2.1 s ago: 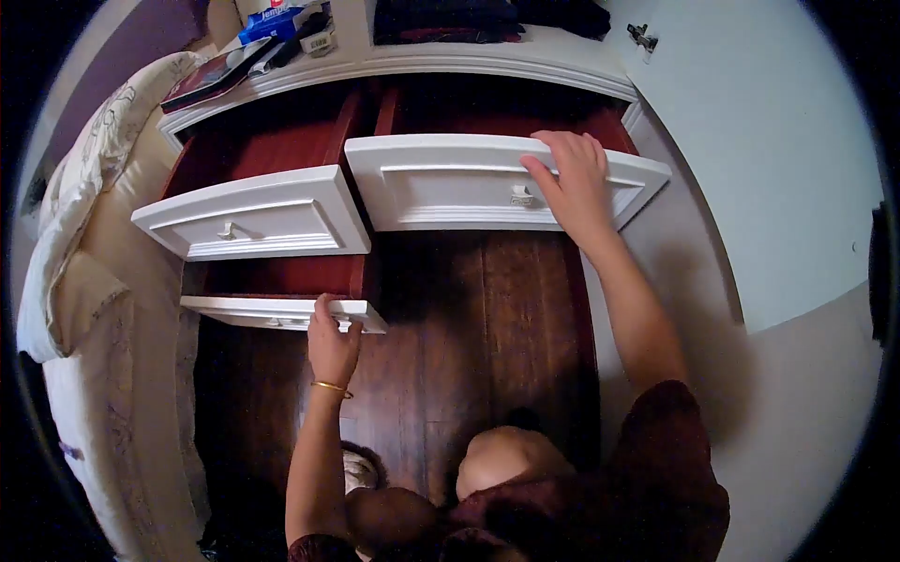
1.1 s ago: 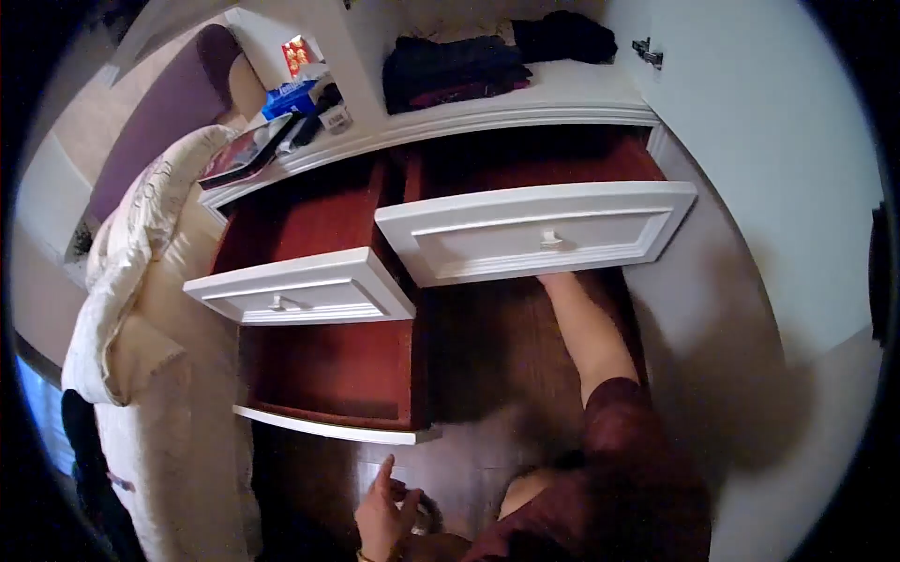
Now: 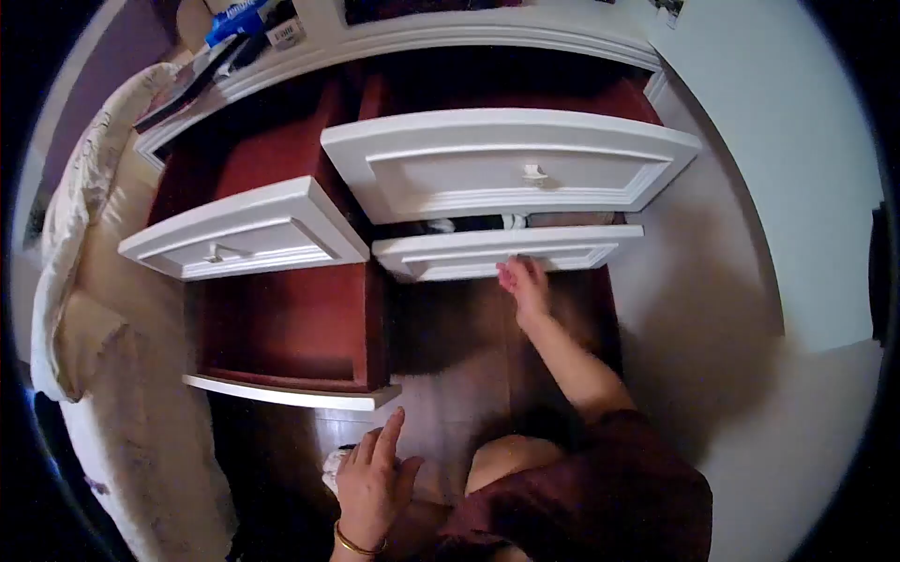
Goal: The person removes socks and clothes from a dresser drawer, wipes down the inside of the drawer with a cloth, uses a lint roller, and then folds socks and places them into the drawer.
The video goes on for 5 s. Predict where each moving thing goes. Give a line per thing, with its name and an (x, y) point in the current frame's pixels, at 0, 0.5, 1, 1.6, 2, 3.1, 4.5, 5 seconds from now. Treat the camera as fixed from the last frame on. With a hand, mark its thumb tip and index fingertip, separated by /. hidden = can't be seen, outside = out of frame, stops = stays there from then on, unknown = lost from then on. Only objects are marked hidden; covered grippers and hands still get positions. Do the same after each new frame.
white-fronted red wooden drawer: (506, 247) (517, 317) (514, 311) stops
dark rolled sock: hidden (521, 297) (521, 297) (488, 295) (509, 266) hidden hidden hidden
left hand: (414, 462)/(397, 413) (444, 487)/(441, 441) (487, 504)/(480, 466) (477, 490)/(472, 456) (470, 481)/(471, 450) (468, 394)/(450, 336) (512, 298)/(513, 245) (535, 346)/(531, 299)
right hand: (512, 261)/(511, 260) (531, 392)/(532, 382) (543, 449)/(534, 441) (491, 303)/(482, 276) (564, 294)/(547, 243) (582, 298)/(572, 283) (583, 254)/(603, 236) (589, 242)/(579, 244)

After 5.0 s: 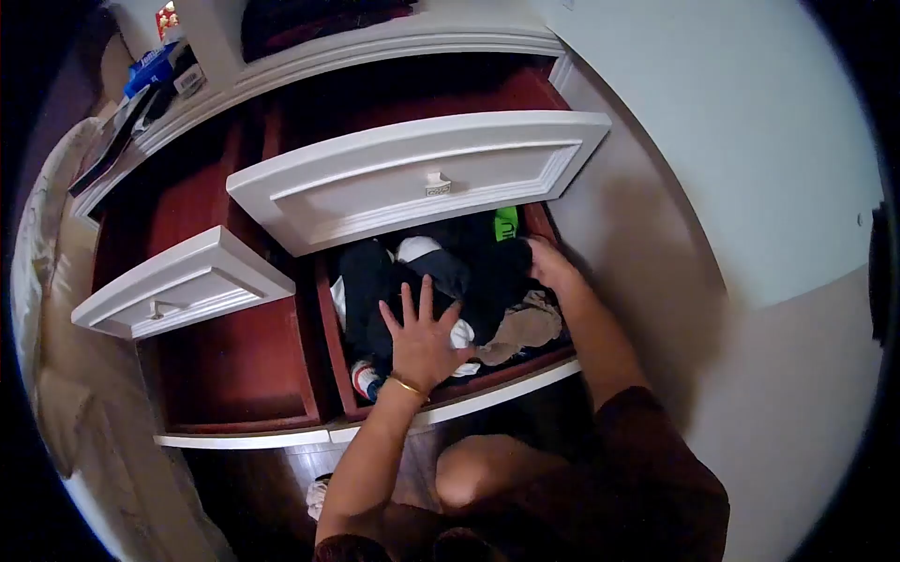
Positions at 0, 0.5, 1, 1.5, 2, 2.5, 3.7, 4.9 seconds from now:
white-fronted red wooden drawer: (443, 320) (443, 320) (443, 320) (443, 320) (443, 320) (443, 320) (443, 320) (438, 299)
left hand: (470, 350)/(458, 304) (471, 351)/(457, 307) (473, 352)/(458, 308) (469, 352)/(457, 300) (473, 353)/(455, 315) (407, 324)/(398, 295) (439, 399)/(418, 352) (373, 360)/(367, 341)
right hand: (513, 236)/(504, 241) (530, 252)/(519, 239) (504, 219)/(507, 208) (508, 205)/(507, 211) (455, 266)/(457, 226) (474, 267)/(466, 240) (486, 335)/(503, 280) (430, 381)/(434, 385)

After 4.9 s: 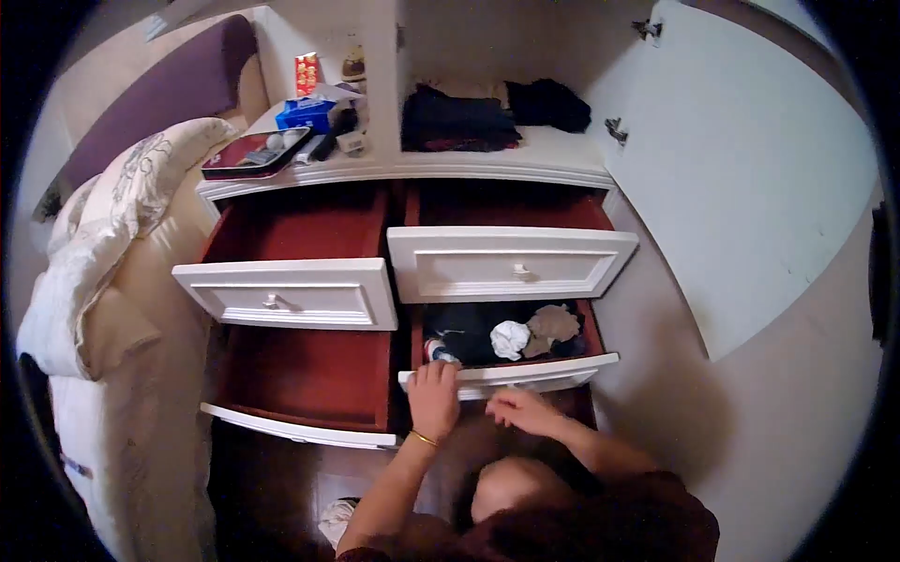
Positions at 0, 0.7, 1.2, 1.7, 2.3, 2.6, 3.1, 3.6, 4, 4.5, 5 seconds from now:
white-fronted red wooden drawer: (305, 384) (305, 384) (305, 384) (305, 384) (294, 395) (289, 439) stops
white-fronted red wooden drawer: (506, 351) (485, 317) (454, 305) (452, 322) (452, 322) hidden hidden hidden hidden hidden hidden
white-fronted red wooden drawer: (292, 267) (292, 267) (292, 267) (292, 267) (292, 267) (292, 267) (287, 270) (285, 322) (279, 326) (272, 333) (279, 341)
crumpled cream cloth: (339, 521) (339, 521) (339, 521) (339, 521) (339, 521) (339, 521) (339, 521) (339, 521) (343, 527) (323, 549) (325, 551)
left hand: (455, 382)/(455, 367) (503, 446)/(498, 439) (474, 455)/(470, 431) (461, 461)/(454, 435) (450, 487)/(436, 448) (417, 505)/(383, 472) (398, 495)/(362, 472) (298, 508)/(279, 495) (375, 525)/(368, 509) (336, 537)/(327, 529) outside
right hand: (491, 407)/(491, 414) (481, 300)/(481, 294) (465, 271)/(465, 265) (360, 428)/(347, 405) (342, 446)/(347, 423) (273, 340)/(236, 311) (274, 312)/(276, 287) (258, 366)/(232, 336) (260, 374)/(233, 347) (256, 394)/(228, 363) (250, 510)/(209, 500)

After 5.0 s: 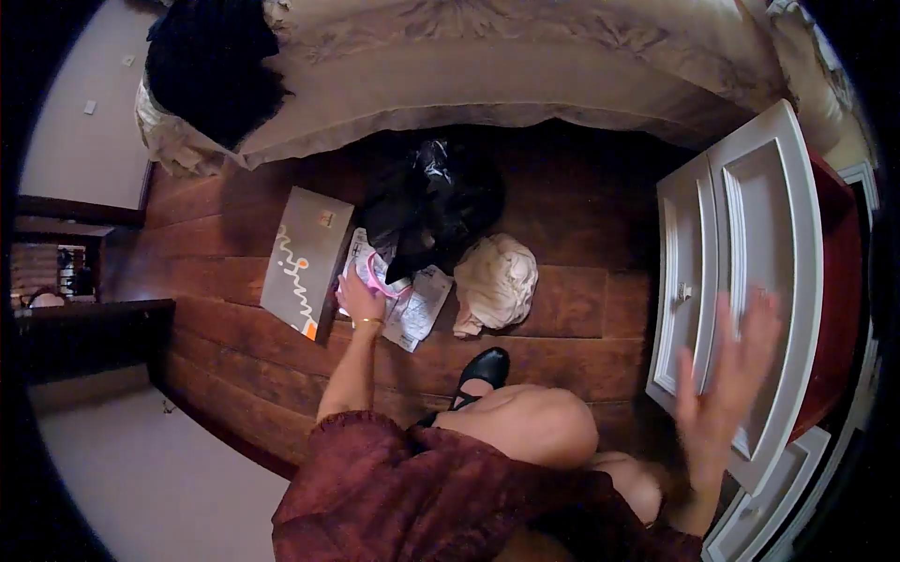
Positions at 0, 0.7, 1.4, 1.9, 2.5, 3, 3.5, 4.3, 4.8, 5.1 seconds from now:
white-fronted red wooden drawer: (780, 288) (780, 288) (780, 288) (811, 305) (797, 295) stops
pink lint roller: (374, 275) (490, 305) (846, 393) hidden (782, 457) (764, 457) (783, 487) (672, 316) (647, 335) (662, 379)
left hand: (369, 283)/(353, 265) (470, 329)/(497, 336) (731, 492)/(752, 466) (754, 495)/(771, 454) (794, 351)/(817, 308) (756, 327)/(785, 279) (780, 380)/(775, 375) (535, 339)/(532, 300) (646, 480)/(648, 463) (599, 448)/(594, 419)
right hand: (703, 352)/(731, 295) (533, 359)/(532, 301) unknown

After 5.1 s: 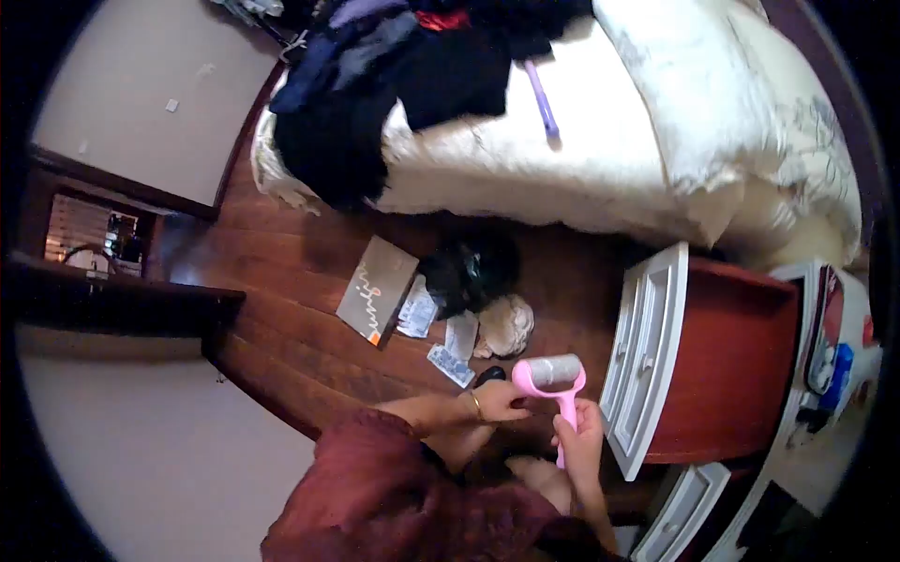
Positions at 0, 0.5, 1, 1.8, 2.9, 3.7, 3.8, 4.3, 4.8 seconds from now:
pink lint roller: (551, 382) (517, 441) (543, 411) (490, 264) (503, 238) (527, 325) (529, 340) (521, 347) (510, 366)
black plastic bag: (471, 270) (471, 270) (471, 270) (471, 270) (452, 287) (453, 286) (457, 289) stops
left hand: (527, 413)/(528, 401) (411, 423)/(418, 423) (411, 368)/(413, 350) (397, 306)/(389, 286) (439, 306)/(439, 302) (448, 314)/(438, 321) (446, 316)/(447, 313) (460, 335)/(464, 332) (463, 310)/(467, 306)
right hand: (557, 419)/(567, 407) (507, 482)/(524, 481) (513, 455)/(523, 451) (483, 292)/(492, 273) (491, 265)/(501, 251) (504, 350)/(510, 344) (508, 363)/(514, 357) (502, 370)/(507, 364) (489, 391)/(493, 383)

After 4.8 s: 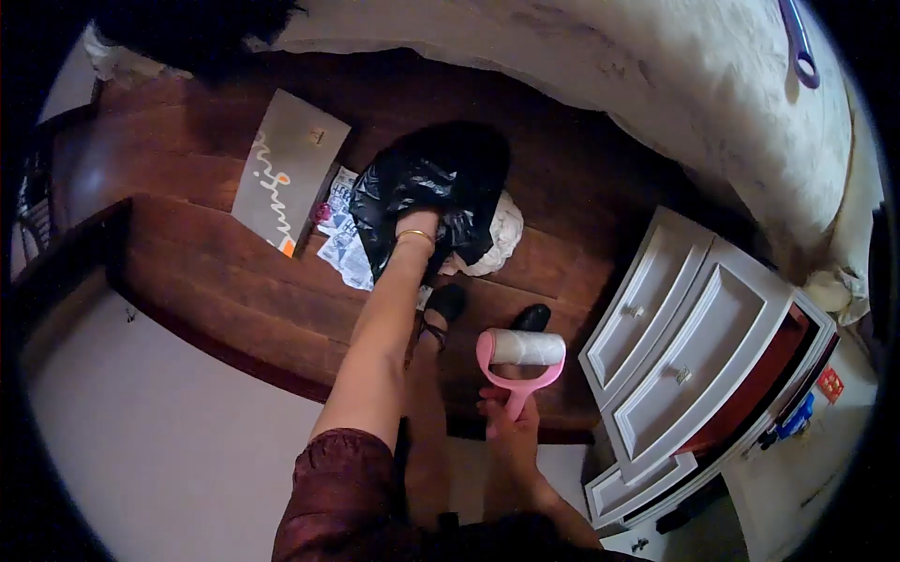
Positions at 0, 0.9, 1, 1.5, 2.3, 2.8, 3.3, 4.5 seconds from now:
pink lint roller: (522, 360) (651, 521) outside hidden hidden (761, 558) hidden (766, 473)
yellow fleece-lined sock: hidden (388, 507) (399, 534) outside outside outside outside (643, 544)
yellow fleece-lined sock: hidden hidden hidden hidden (480, 428) (525, 432) (766, 364) (766, 364)
left hand: (430, 226)/(434, 216) (340, 468)/(338, 456) (404, 518)/(402, 493) unknown
right hand: (493, 402)/(497, 388) (568, 508)/(566, 478) (570, 540)/(553, 499) outside outside (729, 553)/(733, 546) unknown

